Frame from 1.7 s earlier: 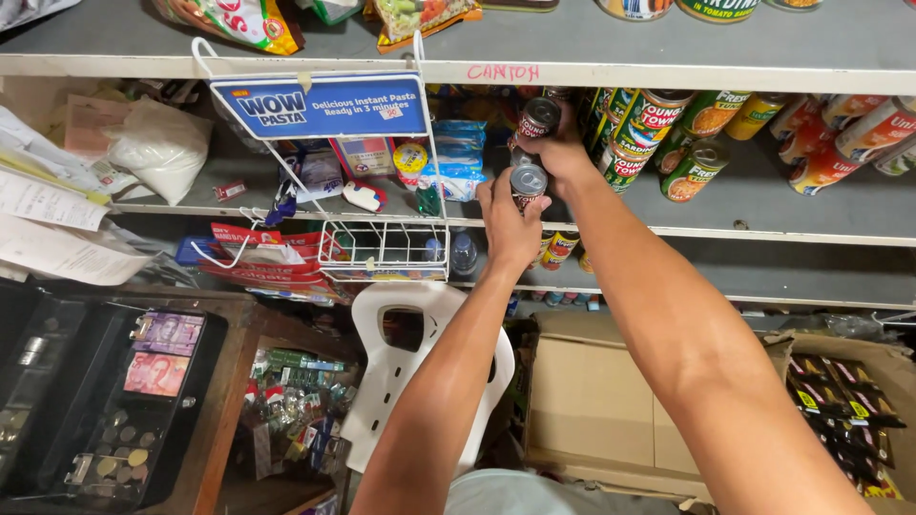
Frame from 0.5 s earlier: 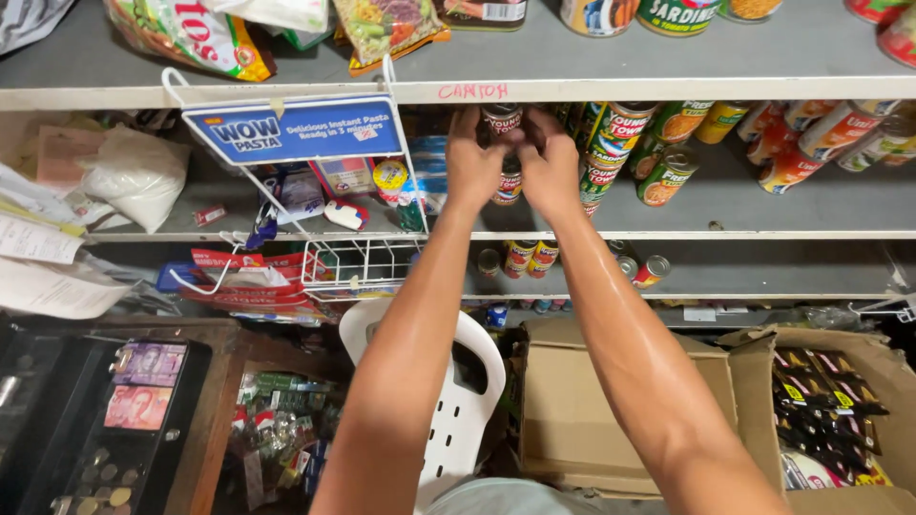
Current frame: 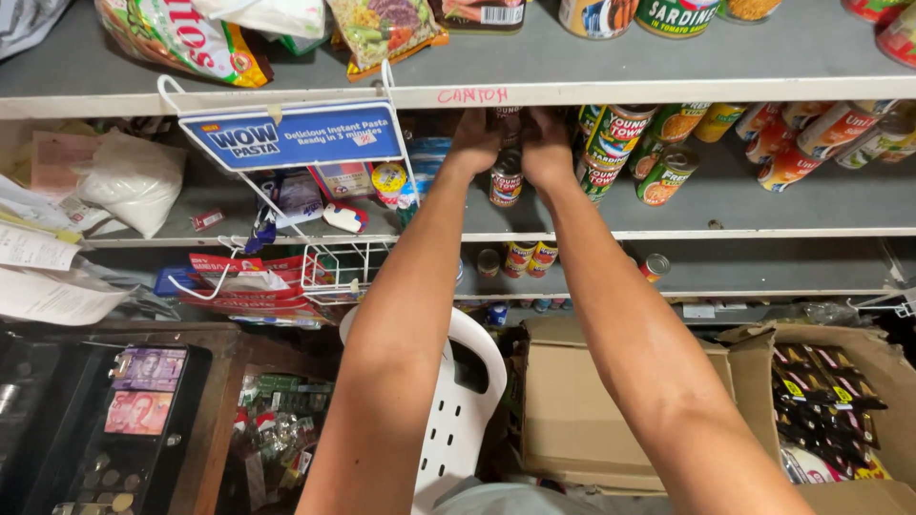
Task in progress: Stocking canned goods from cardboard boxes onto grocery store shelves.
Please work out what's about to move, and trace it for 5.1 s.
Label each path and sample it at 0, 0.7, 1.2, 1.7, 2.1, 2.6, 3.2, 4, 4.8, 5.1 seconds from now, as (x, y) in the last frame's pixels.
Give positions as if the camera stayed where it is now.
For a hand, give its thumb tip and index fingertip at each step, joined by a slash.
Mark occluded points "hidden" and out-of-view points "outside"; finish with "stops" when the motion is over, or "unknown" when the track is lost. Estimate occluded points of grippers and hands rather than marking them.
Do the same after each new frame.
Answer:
red Young's Town sardine can: (507, 120) (504, 135) (504, 135) (505, 141) (501, 143) (503, 140) (503, 136) (503, 143) (502, 129) (508, 140)
red Young's Town sardine can: (505, 182) (503, 175) (518, 121) (507, 119) (504, 119) (502, 118) (504, 113) (506, 117) (506, 103) (513, 100)
left hand: (508, 125)/(496, 98) (494, 195)/(491, 168) (480, 145)/(490, 130) (492, 106)/(485, 91) (488, 113)/(489, 93) (509, 125)/(496, 101) (514, 117)/(500, 111) (498, 164)/(486, 130) (500, 159)/(483, 127) (513, 171)/(491, 139)
right hand: (529, 132)/(521, 105) (504, 197)/(514, 167) (512, 134)/(548, 89) (521, 95)/(522, 74) (515, 94)/(518, 76) (506, 104)/(515, 88) (504, 104)/(515, 94) (505, 159)/(515, 127) (502, 131)/(533, 87) (532, 110)/(547, 76)

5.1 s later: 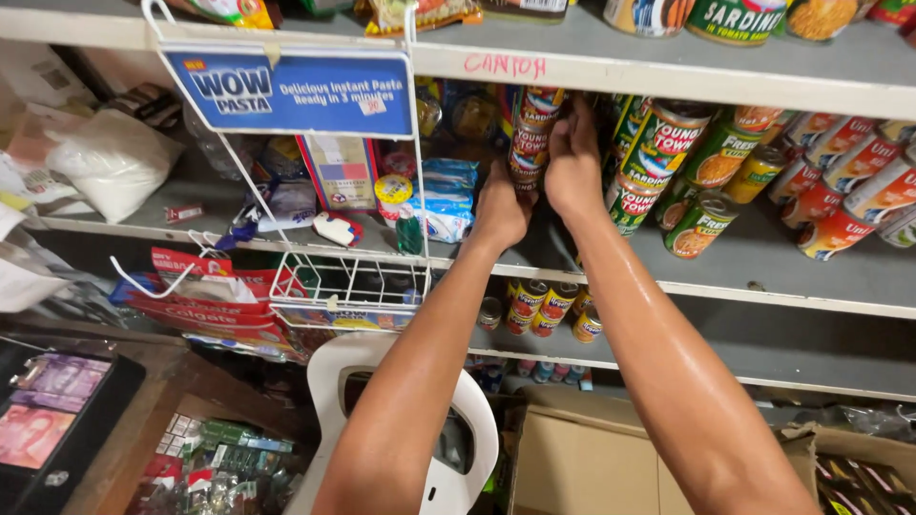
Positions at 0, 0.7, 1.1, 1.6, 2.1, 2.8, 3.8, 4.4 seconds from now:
red Young's Town sardine can: (540, 104) (547, 85) (543, 87) (544, 87) (545, 81) (540, 88) (536, 87) (531, 89)
left hand: (529, 194)/(509, 157) (528, 191)/(513, 168) (531, 198)/(506, 170) (540, 179)/(512, 153) (532, 182)/(506, 154) (535, 214)/(483, 168) (526, 195)/(504, 150) (511, 188)/(482, 148)
right hand: (558, 122)/(577, 91) (531, 112)/(541, 90) (525, 118)/(536, 97) (523, 121)/(536, 100) (526, 115)/(542, 94) (526, 215)/(560, 171) (546, 184)/(523, 174) (558, 170)/(556, 152)

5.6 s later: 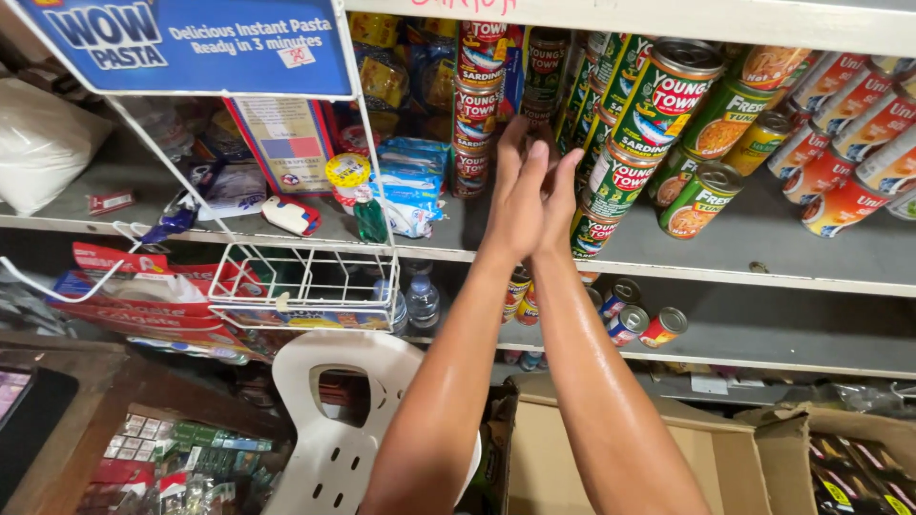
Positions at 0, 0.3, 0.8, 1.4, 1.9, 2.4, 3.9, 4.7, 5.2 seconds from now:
green Young's Town sardine can: (545, 60) (545, 60) (544, 50) (545, 91) (558, 111) (536, 167) (555, 173) (563, 155) (538, 180)
green Young's Town sardine can: (537, 106) (537, 106) (541, 92) (537, 136) (536, 162) (535, 193) (542, 216) (528, 211) (453, 147)
left hand: (535, 144)/(525, 116) (542, 113)/(539, 103) (563, 105)/(540, 89) (542, 126)/(539, 113) (558, 176)/(545, 142) (555, 204)/(511, 160) (561, 226)/(536, 176) (547, 225)/(521, 170) (462, 140)/(437, 105)
right hand: (575, 153)/(534, 130) (530, 142)/(546, 105) (537, 141)/(556, 122) (530, 165)/(552, 143) (521, 148)/(547, 89) (532, 134)/(545, 101) (591, 154)/(542, 112) (529, 141)/(595, 72) (502, 188)/(560, 135)

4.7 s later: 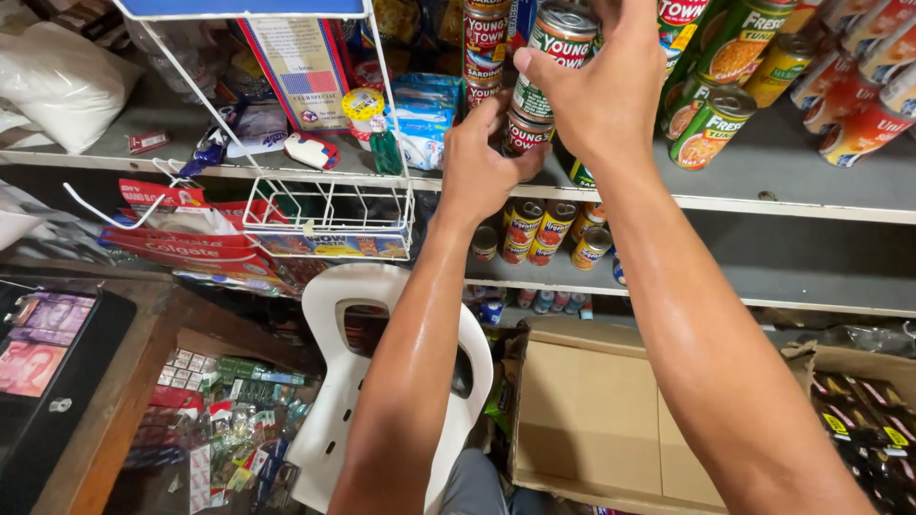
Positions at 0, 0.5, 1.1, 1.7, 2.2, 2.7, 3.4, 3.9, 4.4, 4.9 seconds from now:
red Young's Town sardine can: (487, 40) (487, 40) (487, 40) (487, 40) (487, 40) (487, 40) (487, 40) (489, 41) (491, 66) (501, 90)
red Young's Town sardine can: outside outside outside outside outside outside outside outside (498, 4) (509, 19)
red Young's Town sardine can: (484, 90) (484, 90) (484, 90) (484, 90) (484, 90) (484, 90) (484, 90) (488, 95) (488, 121) (496, 146)
green Young's Town sardine can: (551, 61) (531, 97) (523, 133) (529, 148) (540, 150) (558, 151) stops
green Young's Town sardine can: (527, 132) (454, 70) (503, 56) (540, 90) (554, 86) (575, 83) stops
left hand: (545, 148)/(522, 94) (463, 63)/(440, 30) (525, 64)/(489, 8) (528, 130)/(516, 71) (536, 157)/(519, 124) (563, 149)/(547, 115) (421, 67)/(426, 46) (442, 57)/(485, 52) (432, 75)/(495, 76) (440, 92)/(502, 99)
right hand: (525, 58)/outside (502, 110)/(557, 54) (499, 138)/(520, 96) (511, 159)/(533, 124) (589, 145)/(592, 136) (614, 169)/(693, 113) (510, 91)/(505, 63) (536, 66)/(494, 48) (536, 91)/(485, 79) (536, 114)/(493, 98)

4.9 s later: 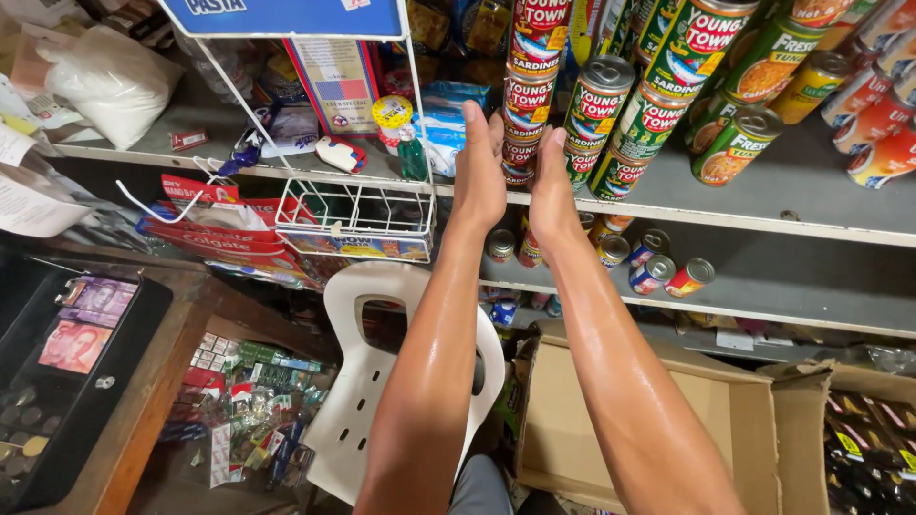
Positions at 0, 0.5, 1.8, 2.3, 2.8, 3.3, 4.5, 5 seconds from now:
left hand: (469, 105)/(528, 111) (479, 109)/(520, 107) outside unknown

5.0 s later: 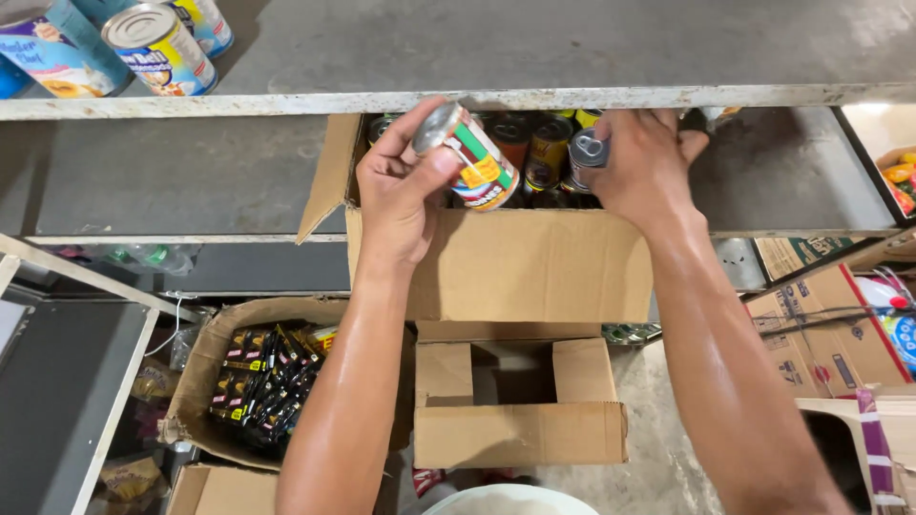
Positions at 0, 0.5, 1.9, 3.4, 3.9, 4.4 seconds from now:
red Young's Town sardine can: (467, 156) (444, 233) outside outside outside outside
red Young's Town sardine can: (590, 160) (546, 138) hidden outside outside outside
left hand: (464, 161)/(444, 103) (432, 203)/(448, 178) outside outside outside outside
right hand: (586, 176)/(604, 135) (594, 104)/(572, 67) unknown

